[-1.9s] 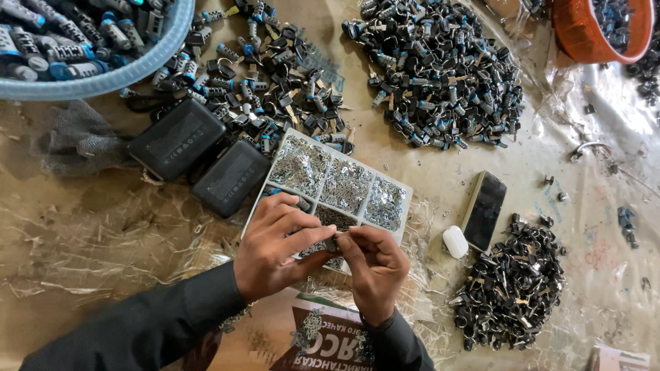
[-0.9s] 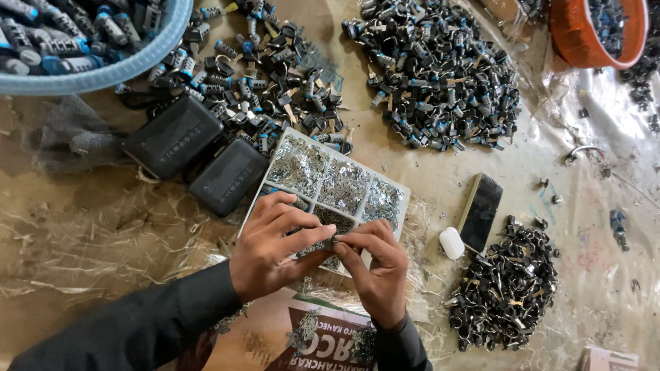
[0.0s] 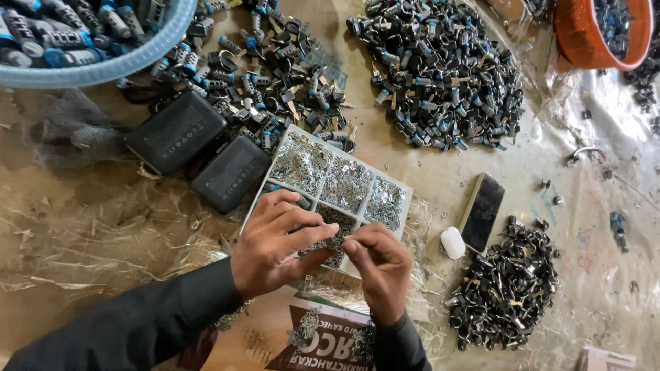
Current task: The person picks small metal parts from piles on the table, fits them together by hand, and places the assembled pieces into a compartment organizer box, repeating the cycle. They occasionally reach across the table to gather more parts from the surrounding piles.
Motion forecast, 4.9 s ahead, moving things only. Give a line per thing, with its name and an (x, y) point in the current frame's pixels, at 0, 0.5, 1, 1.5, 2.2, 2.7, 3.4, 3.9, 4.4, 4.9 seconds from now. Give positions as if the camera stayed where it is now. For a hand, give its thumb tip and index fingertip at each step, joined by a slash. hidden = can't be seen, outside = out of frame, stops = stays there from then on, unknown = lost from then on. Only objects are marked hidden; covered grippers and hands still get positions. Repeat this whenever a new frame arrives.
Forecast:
grey lock cylinder with blue cap: (328, 242) (328, 244) (328, 245) (328, 247) (332, 248) (334, 250) (324, 319) (311, 272) (309, 274) outside
pair of black-headed keys on a ring: hidden hidden hidden hidden hidden hidden hidden hidden (412, 349) (404, 337)
left hand: (327, 253)/(334, 228) (328, 253)/(334, 229) (324, 247)/(337, 229) (329, 256)/(333, 232) (326, 251)/(337, 235) (330, 262)/(335, 237) (312, 320)/(328, 305) (303, 283)/(314, 257) (306, 287)/(313, 262) outside
right hand: (348, 242)/(347, 242) (343, 250)/(355, 233) (336, 251)/(356, 223) (345, 251)/(354, 234) (339, 252)/(348, 239) (339, 231)/(344, 223) (339, 362)/(340, 324) (455, 316)/(459, 309) outside/(458, 365) outside/(438, 358)

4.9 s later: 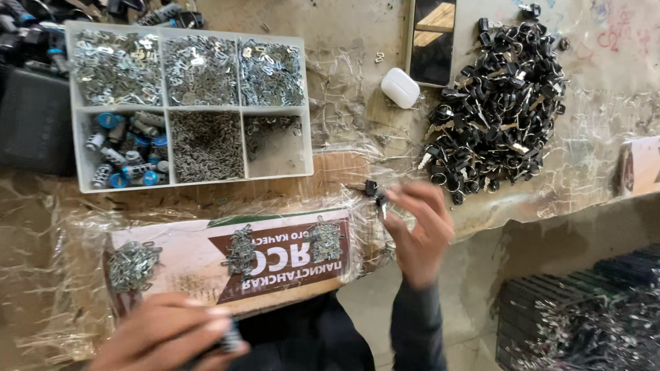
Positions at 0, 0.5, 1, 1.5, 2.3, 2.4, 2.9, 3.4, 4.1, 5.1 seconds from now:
grey lock cylinder with blue cap: (231, 335) (231, 288) outside (62, 354) (238, 321) (241, 315) (247, 305) (260, 303) (267, 314) (237, 324)
left hand: (247, 343)/(231, 315) (223, 297)/(211, 279) (35, 348)/outside (90, 356)/(38, 343) (241, 333)/(227, 308) (243, 329)/(234, 303) (246, 322)/(239, 295) (261, 320)/(254, 292) (266, 335)/(261, 302) (237, 340)/(226, 311)
right hand: (379, 217)/(390, 195) (303, 312)/(311, 296) (166, 340)/(162, 286) (193, 344)/(173, 338) (262, 307)/(261, 304) (265, 302)/(267, 299) (281, 289)/(301, 261) (287, 318)/(285, 312) (301, 290)/(303, 282) (269, 306)/(281, 300)

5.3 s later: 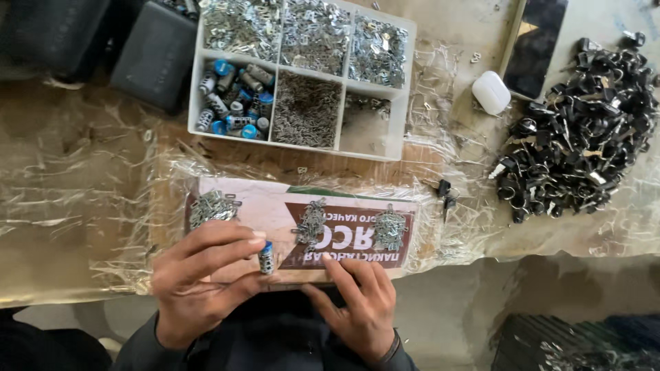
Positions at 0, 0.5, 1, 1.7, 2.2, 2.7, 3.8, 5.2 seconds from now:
grey lock cylinder with blue cap: (266, 258) (289, 276) (306, 280) (337, 283) (342, 289) (337, 287) (343, 282) (330, 269)
left hand: (265, 275)/(255, 241) (289, 292)/(281, 260) (307, 297)/(301, 261) (329, 300)/(335, 268) (336, 301)/(342, 275) (336, 300)/(337, 270) (337, 294)/(344, 267) (323, 283)/(324, 260)
right hand: (310, 285)/(328, 257) (315, 287)/(331, 260) (328, 297)/(325, 293) (345, 285)/(355, 284) (347, 295)/(351, 274) (334, 281)/(363, 239) (350, 287)/(357, 281) (335, 284)/(353, 261)

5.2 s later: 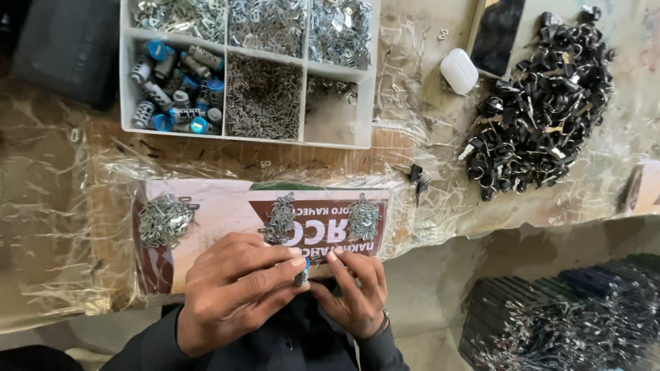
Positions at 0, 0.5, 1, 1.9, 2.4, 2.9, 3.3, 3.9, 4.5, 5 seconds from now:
grey lock cylinder with blue cap: (303, 271) (306, 280) (308, 290) (89, 282) (140, 276) (184, 293) (272, 285) (294, 279) (312, 274) (333, 265)
left hand: (297, 285)/(296, 263) (306, 294)/(303, 269) (303, 307)/(302, 276) (114, 294)/(57, 273) (154, 288)/(110, 266) (195, 305)/(162, 286) (268, 306)/(259, 277) (285, 295)/(289, 268) (304, 287)/(310, 258) (316, 288)/(333, 267)
right hand: (311, 279)/(328, 255) (333, 292)/(338, 286) (317, 294)/(321, 290) (198, 285)/(202, 240) (194, 287)/(203, 233) (250, 299)/(235, 275) (303, 289)/(307, 284) (308, 275)/(325, 268) (319, 277)/(344, 290) (323, 274)/(335, 245)

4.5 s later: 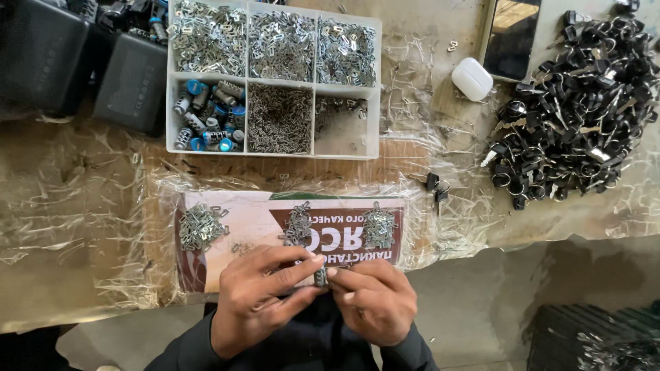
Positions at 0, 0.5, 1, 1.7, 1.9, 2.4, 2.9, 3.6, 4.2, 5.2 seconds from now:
grey lock cylinder with blue cap: (321, 275) (342, 268) (332, 255) (333, 261) (317, 258) hidden hidden hidden hidden hidden
pair of black-headed keys on a ring: (436, 189) (436, 189) (436, 188) (348, 252) (338, 246) hidden hidden hidden hidden hidden
left hand: (314, 289)/(317, 259) (326, 291)/(339, 269) (325, 264)/(328, 245) (326, 267)/(326, 255) (308, 266)/(302, 256) (279, 262)/(260, 239) (294, 248)/(287, 221) (297, 190)/(297, 171) (210, 120)/(213, 102) (215, 129)/(218, 110)
right hand: (331, 281)/(351, 292) (337, 280)/(349, 251) (442, 193)/(451, 178) (346, 257)/(352, 243) (333, 260)/(335, 239) (410, 124)/(407, 99) (421, 341)/(401, 316) outside (457, 174)/(461, 158) outside

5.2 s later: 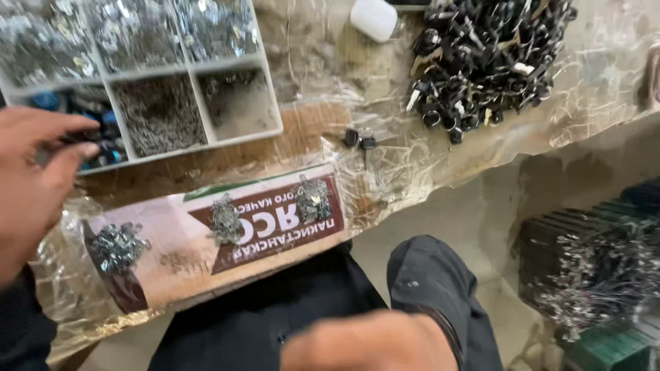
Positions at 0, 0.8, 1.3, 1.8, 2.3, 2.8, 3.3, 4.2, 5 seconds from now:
grey lock cylinder with blue cap: (80, 137) (119, 146) (74, 111) (70, 67) (56, 70) (73, 79) (57, 78) (76, 92) (45, 78)
left hand: (94, 137)/(90, 116) (98, 189)/(75, 158) (97, 130)/(54, 81) (87, 94)/(44, 50) (80, 86)/(30, 48) (87, 91)/(56, 54) (83, 88)/(35, 49) (93, 108)/(49, 64) (75, 94)/(27, 44)
right hand: outside (165, 178)/(156, 137) (147, 107)/(130, 67) (111, 57)/(107, 43) (141, 75)/(134, 55) (136, 74)/(149, 58) (142, 76)/(158, 64) (123, 92)/(127, 66) (112, 80)/(105, 70)

